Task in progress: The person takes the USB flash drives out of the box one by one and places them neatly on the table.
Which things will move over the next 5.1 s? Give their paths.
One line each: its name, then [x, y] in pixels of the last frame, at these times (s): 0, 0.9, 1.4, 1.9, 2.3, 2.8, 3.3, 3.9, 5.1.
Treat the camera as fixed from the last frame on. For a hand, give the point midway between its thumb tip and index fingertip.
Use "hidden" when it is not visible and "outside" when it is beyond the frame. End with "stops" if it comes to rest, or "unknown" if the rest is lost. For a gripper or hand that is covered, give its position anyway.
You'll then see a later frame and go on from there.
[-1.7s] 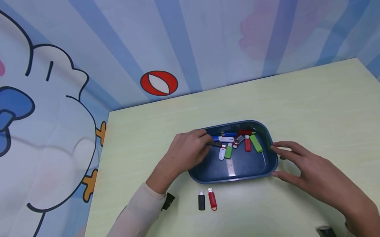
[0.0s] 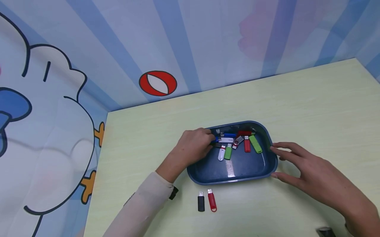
blue USB flash drive: [215, 140] [214, 142] [214, 142] [215, 142] [215, 143] [215, 143] [214, 144] [215, 148] [219, 159]
left hand: [211, 142] [212, 143] [213, 141] [213, 140] [213, 140] [212, 141] [212, 143] [214, 144] [219, 154]

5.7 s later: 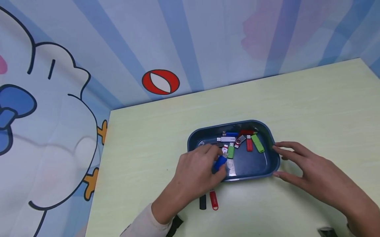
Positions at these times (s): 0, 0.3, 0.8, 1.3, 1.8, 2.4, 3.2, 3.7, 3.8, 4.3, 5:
blue USB flash drive: [220, 162] [220, 164] [221, 169] [222, 174] [224, 182] [226, 189] [225, 198] [225, 199] [224, 200] [226, 200] [228, 200]
left hand: [221, 157] [221, 159] [222, 164] [225, 167] [226, 174] [228, 181] [228, 191] [226, 192] stops

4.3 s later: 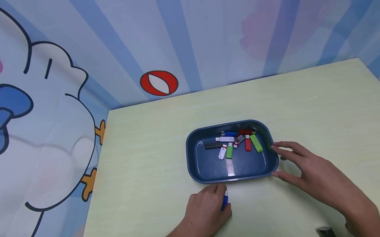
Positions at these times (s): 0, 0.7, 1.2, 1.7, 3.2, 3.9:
left hand: [224, 195] [224, 194] [222, 193] [223, 192] [214, 183] [207, 170]

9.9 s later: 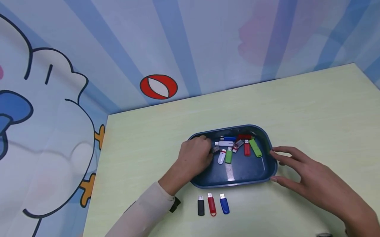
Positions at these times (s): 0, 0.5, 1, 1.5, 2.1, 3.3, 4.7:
long black USB flash drive: [214, 150] [216, 151] [216, 152] [217, 155] [218, 160] [225, 171] [231, 187]
left hand: [209, 147] [209, 148] [211, 152] [211, 156] [213, 160] [221, 169] [227, 183]

